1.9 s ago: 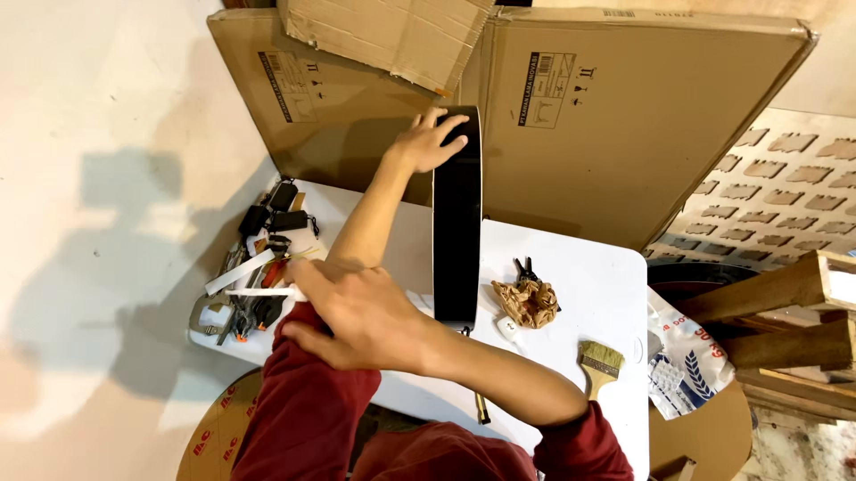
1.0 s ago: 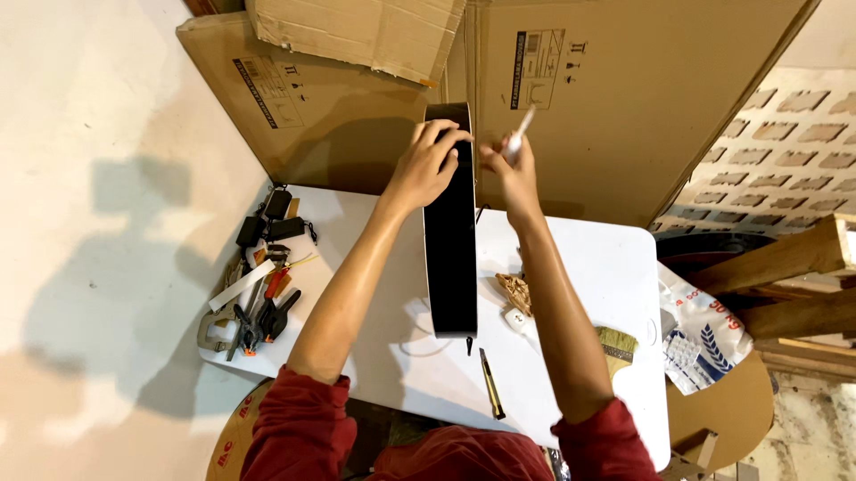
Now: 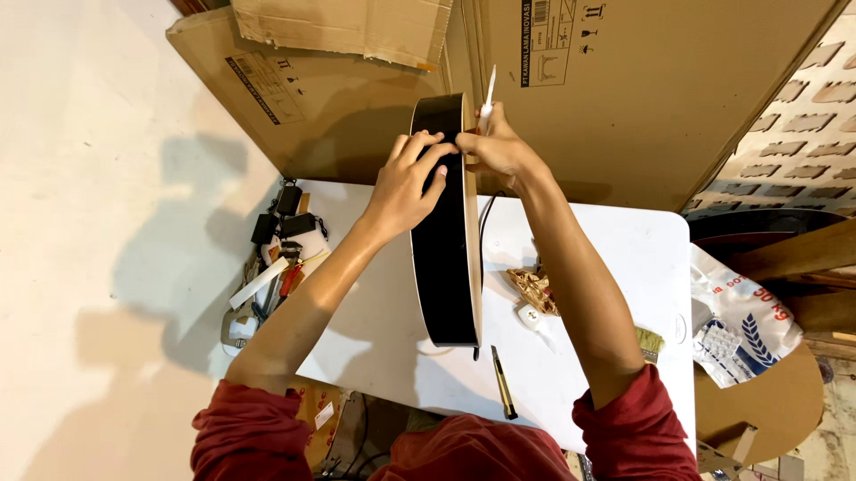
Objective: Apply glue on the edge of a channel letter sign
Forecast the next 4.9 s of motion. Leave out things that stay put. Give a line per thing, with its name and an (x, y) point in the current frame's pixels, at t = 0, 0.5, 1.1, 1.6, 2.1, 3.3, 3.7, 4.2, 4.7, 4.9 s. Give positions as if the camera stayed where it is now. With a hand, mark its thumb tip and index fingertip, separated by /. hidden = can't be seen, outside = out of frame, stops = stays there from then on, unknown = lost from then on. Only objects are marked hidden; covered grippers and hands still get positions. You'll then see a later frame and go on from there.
small white glue bottle with long nozzle: (484, 118) (487, 129) (500, 144) (492, 149) (500, 140) (490, 144) (494, 165) (493, 152) (493, 163) (489, 165)
left hand: (442, 167)/(455, 152) (441, 168)/(454, 151) (442, 176)/(456, 157) (445, 183)/(460, 157) (452, 185)/(457, 145) (444, 183)/(446, 143) (440, 159)/(444, 126) (430, 165)/(441, 134) (429, 155)/(441, 127) (429, 155)/(441, 125)
right hand: (454, 144)/(477, 114) (459, 159)/(473, 127) (471, 160)/(488, 138) (456, 166)/(479, 146) (461, 154)/(486, 137) (460, 172)/(481, 141) (467, 196)/(487, 163) (465, 173)/(484, 150) (466, 192)/(486, 161) (468, 200)/(482, 163)

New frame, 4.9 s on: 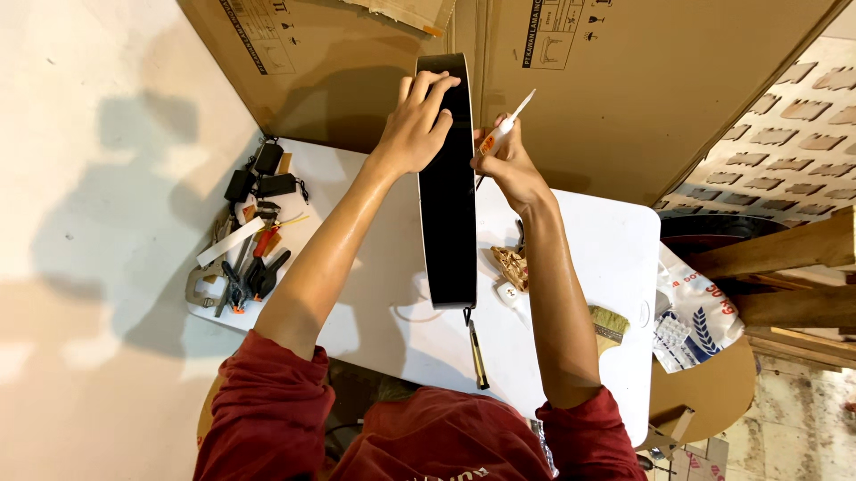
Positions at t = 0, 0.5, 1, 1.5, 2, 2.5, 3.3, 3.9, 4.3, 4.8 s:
round black-rimmed sign: (447, 184) (442, 179) (449, 173) (454, 164) (458, 165) (459, 168) (448, 167) (446, 179) (442, 196) (443, 197)
small white glue bottle with long nozzle: (502, 130) (505, 131) (499, 119) (506, 107) (504, 111) (495, 102) (509, 141) (514, 115) (500, 97) (498, 102)
left hand: (443, 112)/(458, 83) (457, 133)/(461, 99) (464, 144)/(467, 93) (467, 136)/(471, 84) (463, 149)/(472, 80) (464, 154)/(469, 88) (453, 143)/(461, 82) (456, 175)/(464, 112) (457, 158)/(464, 113) (448, 158)/(456, 113)
right hand: (476, 164)/(495, 128) (472, 155)/(496, 129) (476, 148)/(489, 118) (486, 135)/(492, 106) (477, 139)/(492, 110) (465, 139)/(485, 108) (485, 149)/(497, 131) (486, 114)/(499, 113) (469, 109)/(489, 99) (468, 117)/(487, 105)

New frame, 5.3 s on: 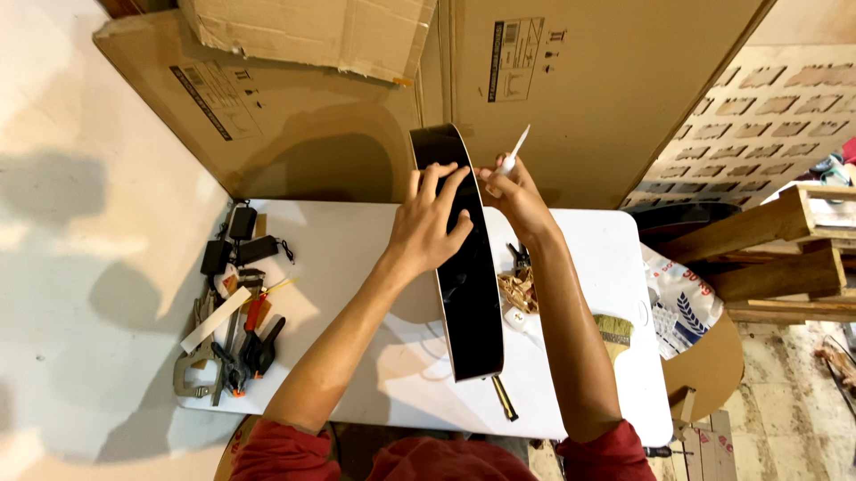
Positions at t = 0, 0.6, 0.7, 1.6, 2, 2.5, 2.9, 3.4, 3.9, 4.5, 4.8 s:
round black-rimmed sign: (463, 254) (463, 258) (464, 256) (459, 267) (460, 268) (467, 289) (446, 292) (437, 248) (445, 261) (420, 293) (436, 255)
small white glue bottle with long nozzle: (507, 166) (500, 166) (502, 162) (501, 156) (488, 151) (495, 260) (498, 255) (502, 247) (507, 239) (484, 389) (507, 340)
left hand: (464, 218)/(467, 174) (464, 211)/(467, 179) (466, 212)/(468, 184) (464, 208)/(464, 198) (455, 208)/(460, 199) (459, 238)/(425, 192) (450, 257)/(416, 215) (453, 283)/(419, 237) (457, 316)/(430, 273) (457, 424)/(447, 415) (395, 389)/(384, 366)
right hand: (478, 175)/(494, 164) (474, 170)/(489, 165) (474, 172)/(489, 165) (476, 178)/(485, 160) (467, 177)/(476, 160) (474, 287)/(478, 254) (458, 422)/(472, 398) (466, 359)/(467, 328) (470, 255)/(504, 224) (446, 419)/(469, 392) (485, 381)/(483, 364)

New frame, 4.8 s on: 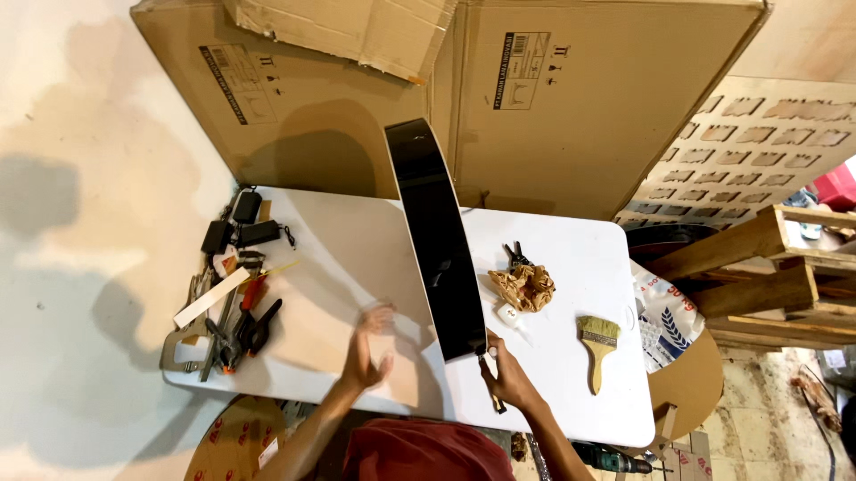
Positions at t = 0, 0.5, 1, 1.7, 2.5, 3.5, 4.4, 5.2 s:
round black-rimmed sign: (439, 240) (478, 254) (480, 287) (466, 244) (474, 268) (466, 252) (470, 244) (477, 238)
small white glue bottle with long nozzle: (506, 313) (540, 251) (544, 360) (538, 364) (533, 368) (500, 354) (564, 301) (564, 264)
left hand: (394, 357)/(385, 335) (465, 305)/(446, 252) (418, 230)/(416, 200) (467, 241)/(474, 205) (490, 317)/(502, 274) (494, 257)/(494, 204) (484, 215)/(497, 181) (496, 194)/(492, 193)
right hand: (478, 364)/(478, 346) (523, 280)/(528, 256) (507, 402)/(529, 350) (478, 338)/(489, 311) (486, 389)/(525, 359) (453, 378)/(491, 352) (557, 315)/(555, 295) (559, 271)/(554, 248)

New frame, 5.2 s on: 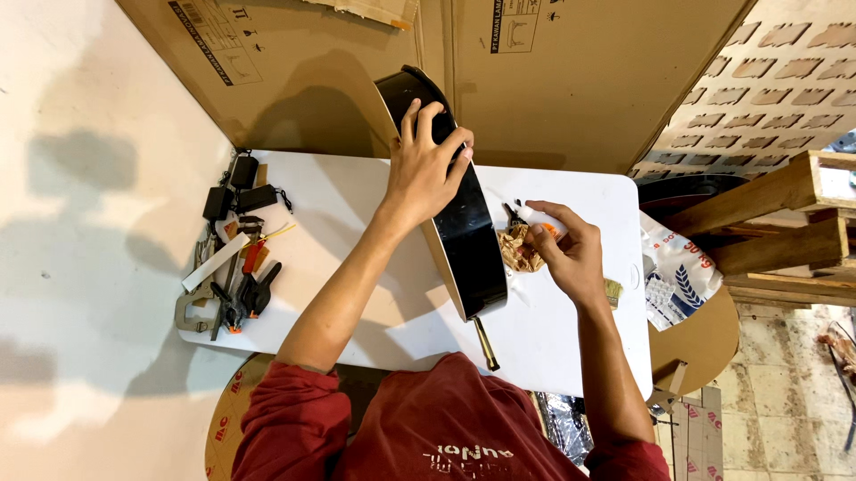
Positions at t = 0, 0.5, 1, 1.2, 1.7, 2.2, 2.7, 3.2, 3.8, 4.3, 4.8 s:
small white glue bottle with long nozzle: (540, 223) (537, 213) (532, 218) (530, 216) (526, 217) (527, 213) (527, 218) (530, 227) (531, 230) (532, 234) (534, 242)
left hand: (466, 149)/(464, 148) (475, 159)/(462, 142) (474, 154)/(459, 138) (473, 153)/(459, 137) (473, 152)/(457, 136) (471, 149)/(457, 133) (473, 147)/(456, 131) (468, 136)/(457, 130) (465, 130)/(457, 126) (463, 125)/(454, 123) (461, 122)/(453, 121)
right hand: (535, 230)/(530, 207) (530, 223)/(517, 196) (526, 221)/(517, 201) (525, 219)/(518, 200) (524, 220)/(515, 201) (524, 217)/(512, 197) (527, 227)/(514, 203) (532, 232)/(518, 210) (534, 240)/(521, 217) (534, 240)/(521, 221) (535, 247)/(524, 227)

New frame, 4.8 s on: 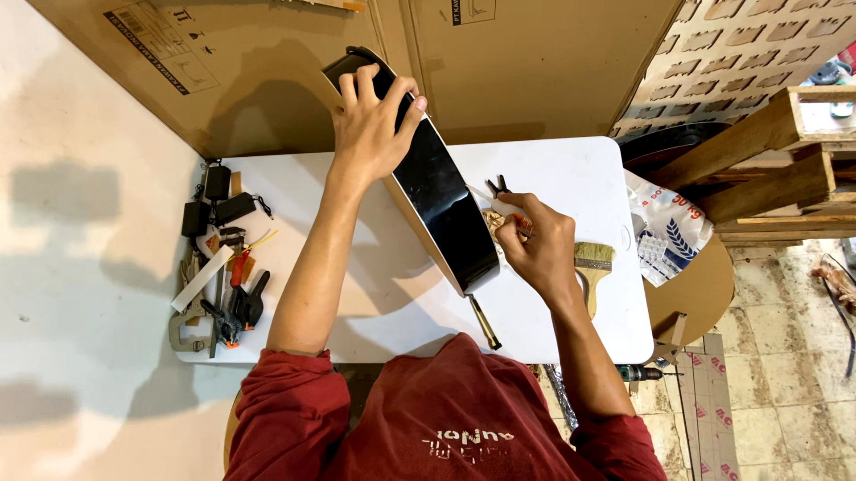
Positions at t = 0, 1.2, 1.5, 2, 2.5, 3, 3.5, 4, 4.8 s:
small white glue bottle with long nozzle: (514, 216) (501, 223) (512, 215) (508, 196) (495, 193) (493, 193) (494, 194) (495, 201) (498, 209)
left hand: (421, 100)/(413, 101) (395, 61)/(384, 69) (406, 53)/(385, 66) (391, 41)/(380, 54) (387, 38)/(382, 51) (385, 37)/(380, 50) stops
right hand: (515, 222)/(501, 203) (504, 229)/(513, 210) (513, 218)/(525, 201) (506, 193)/(501, 178) (497, 195)/(490, 181) (494, 195)/(486, 177) (496, 196)/(487, 179) (497, 205)/(489, 189) (498, 207)/(490, 191)

